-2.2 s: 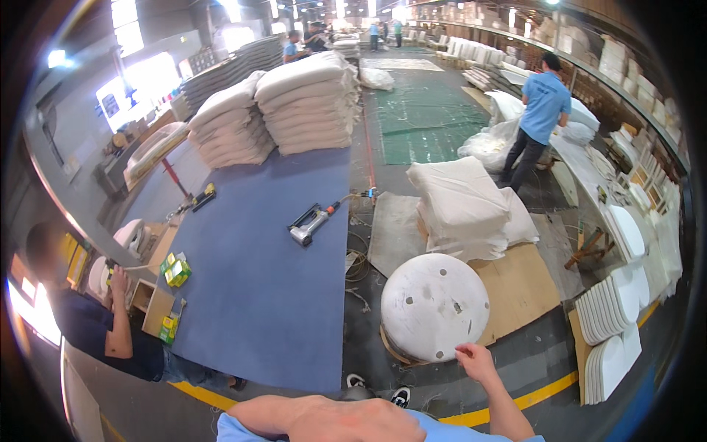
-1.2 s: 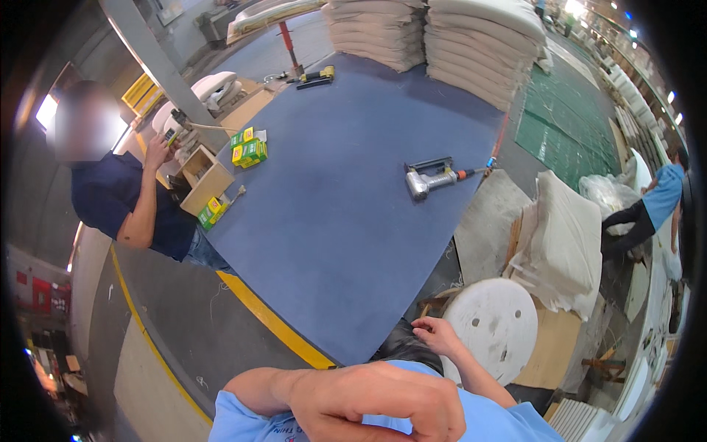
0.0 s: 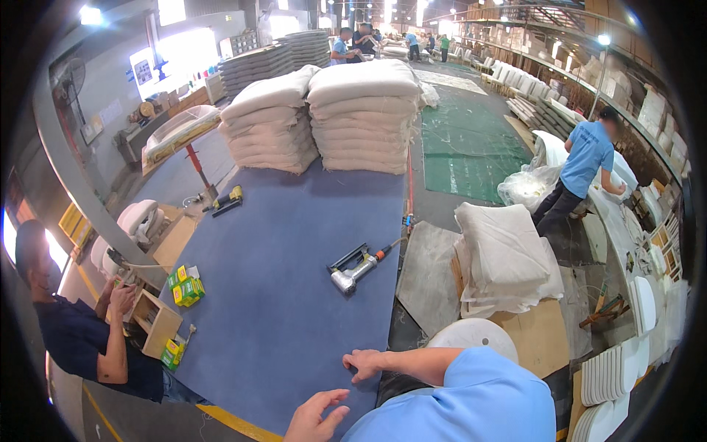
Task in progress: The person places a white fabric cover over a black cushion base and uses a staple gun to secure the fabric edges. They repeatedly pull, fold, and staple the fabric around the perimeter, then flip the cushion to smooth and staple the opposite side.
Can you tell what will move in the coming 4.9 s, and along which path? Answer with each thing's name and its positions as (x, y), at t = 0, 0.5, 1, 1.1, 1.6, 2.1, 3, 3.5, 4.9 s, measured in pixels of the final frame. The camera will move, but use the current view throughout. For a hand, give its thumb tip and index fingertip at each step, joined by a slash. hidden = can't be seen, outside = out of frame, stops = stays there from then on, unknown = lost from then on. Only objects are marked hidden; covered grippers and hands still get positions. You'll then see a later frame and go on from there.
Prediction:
black cushion base with white fabric cover: (500, 245) (500, 245) (500, 245) (500, 245) (500, 245) (500, 245) (501, 251) (506, 241) (373, 248)
left hand: (349, 413)/(346, 394) (326, 378)/(309, 370) (333, 383)/(314, 374) (333, 384)/(313, 376) (325, 381)/(307, 372) (328, 372)/(310, 364) (332, 360)/(308, 360) (337, 382)/(314, 382) (428, 300)/(428, 285)
right hand: (352, 383)/(346, 365) (363, 385)/(348, 375) (359, 305)/(352, 301) (359, 292)/(352, 287) (358, 281)/(353, 278) (359, 271)/(354, 257) (518, 278)/(509, 287) (524, 264)/(515, 266) (468, 207)/(455, 203)

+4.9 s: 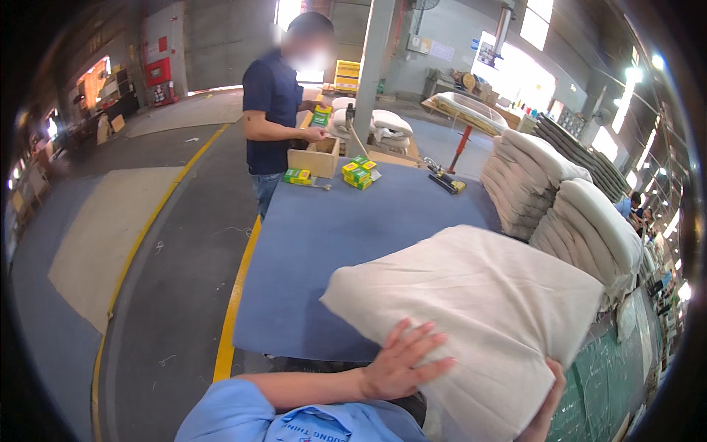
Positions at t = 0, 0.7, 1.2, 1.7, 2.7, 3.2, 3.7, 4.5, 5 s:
black cushion base with white fabric cover: (470, 315) (420, 244) (405, 241) (402, 257) (361, 282) (353, 286) (349, 287) stops
left hand: (432, 375)/(451, 359) (303, 283)/(299, 271) (278, 284)/(271, 269) (268, 288)/(262, 269) (262, 248)/(261, 243) (265, 287)/(264, 291) (230, 350)/(241, 346) (246, 346)/(258, 347) (230, 352)/(241, 350)
right hand: (550, 374)/(548, 361) (457, 313)/(464, 309) (454, 312)/(464, 303) (458, 280)/(466, 251) (439, 253)/(437, 251) (431, 292)/(431, 287) (441, 361)/(434, 356) unknown

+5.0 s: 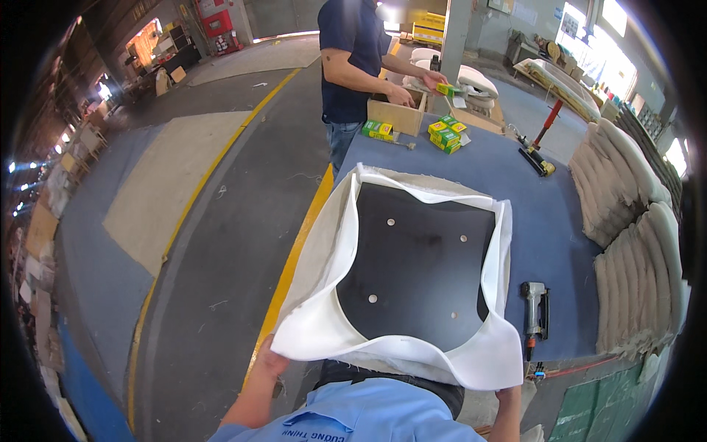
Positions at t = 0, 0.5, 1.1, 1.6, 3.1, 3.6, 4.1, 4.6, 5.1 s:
black cushion base with white fabric cover: (420, 269) (423, 273) (421, 291) (423, 269) (408, 292) (426, 289) (408, 292) stops
left hand: (281, 321)/(293, 318) (317, 296)/(315, 301) (316, 291)/(310, 309) (314, 290)/(312, 297) (272, 333)/(272, 334) (445, 230)/(445, 214) (487, 231)/(485, 229) (492, 228)/(492, 227) (484, 245)/(489, 245)
right hand: (505, 349)/(503, 337) (493, 336)/(491, 328) (484, 339)/(483, 336) (487, 339)/(493, 325) (466, 409)/(470, 403) (503, 263)/(514, 260) (497, 241)/(499, 240) (501, 239)/(503, 235) (495, 238)/(497, 233)

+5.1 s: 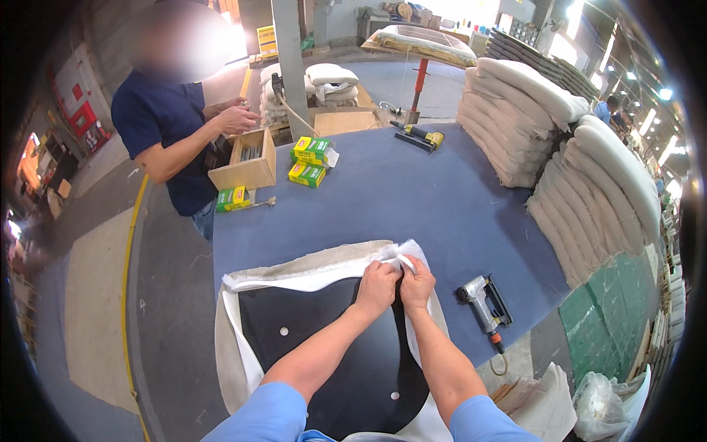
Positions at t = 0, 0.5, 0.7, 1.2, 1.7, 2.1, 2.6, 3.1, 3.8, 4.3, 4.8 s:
silver pneumatic staple gun: (483, 304) (483, 304) (483, 304) (480, 290) (426, 275) (419, 281) (350, 349) (310, 370) (310, 370) (310, 370) (334, 363)
left hand: (396, 277)/(401, 273) (387, 285)/(396, 268) (374, 289)/(381, 270) (386, 291)/(390, 269) (386, 290)/(391, 271) (389, 290)/(391, 272) (252, 305)/(233, 302) (247, 293)/(244, 297) (240, 293)/(242, 296) (250, 294)/(247, 287) (274, 310)/(265, 293)
right hand: (405, 262)/(405, 254) (388, 286)/(394, 267) (412, 286)/(412, 279) (483, 297)/(491, 284) (410, 280)/(413, 274) (407, 282)/(411, 274) (376, 347)/(344, 321) (307, 320)/(298, 302) (251, 278)/(251, 274) (265, 304)/(258, 302) (364, 346)/(365, 340)

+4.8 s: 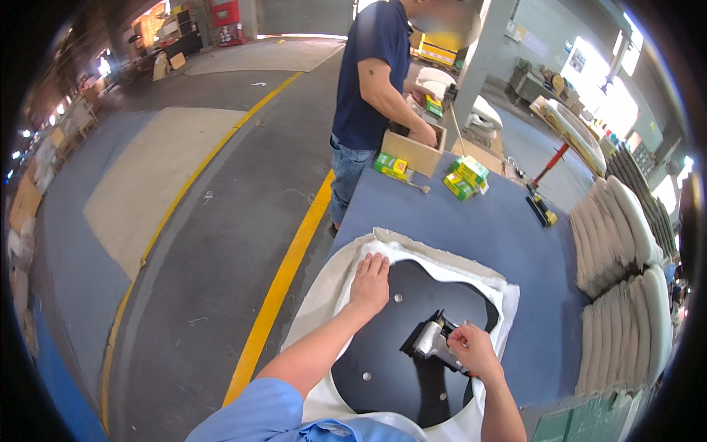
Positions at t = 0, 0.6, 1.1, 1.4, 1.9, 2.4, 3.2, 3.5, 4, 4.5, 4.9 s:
silver pneumatic staple gun: (440, 341) (457, 318) (402, 261) (401, 261) (459, 314) (518, 389) stops
black cushion base with white fabric cover: (415, 347) (418, 346) (411, 347) (410, 347) (412, 345) (405, 334) (406, 343) (403, 344) (375, 340) (407, 341) (404, 340)
left hand: (385, 276)/(385, 257) (384, 278)/(385, 258) (383, 284)/(384, 265) (381, 286)/(382, 267) (372, 276)/(378, 263) (300, 315)/(280, 296) (288, 354)/(287, 348) (294, 353)/(291, 347) (280, 355)/(278, 347) (456, 286)/(455, 268) (447, 275)/(446, 270)
right hand: (447, 342)/(450, 338) (434, 319)/(444, 298) (390, 266)/(397, 258) (384, 268)/(390, 248) (435, 315)/(445, 283) (505, 382)/(526, 362) (495, 294)/(498, 287) (481, 307)/(482, 303) (506, 293)/(511, 288) (495, 298)/(487, 302) (496, 302)/(486, 306)

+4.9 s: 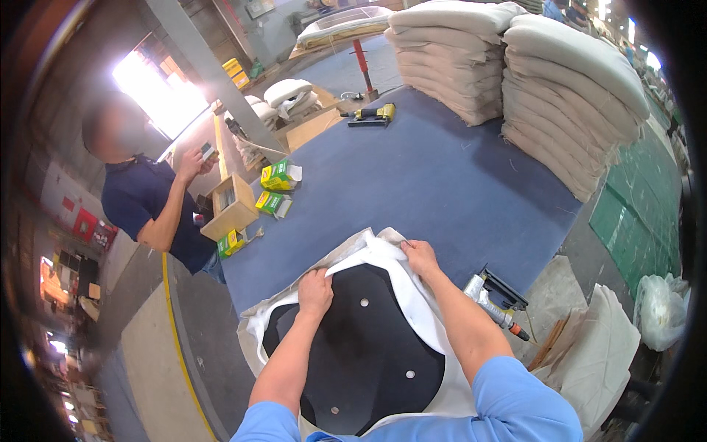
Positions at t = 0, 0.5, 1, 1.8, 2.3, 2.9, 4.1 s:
left hand: (330, 275)/(327, 271) (330, 271)/(326, 265) (374, 232)/(371, 229) (377, 227)/(372, 226) (373, 228)/(374, 231) (370, 232)/(372, 231) (371, 234)/(372, 233)
right hand: (400, 240)/(400, 249) (399, 243)/(400, 250) (365, 259)/(367, 243) (372, 275)/(367, 266) (383, 228)/(382, 223) (381, 234)/(381, 235) (380, 239)/(380, 239)

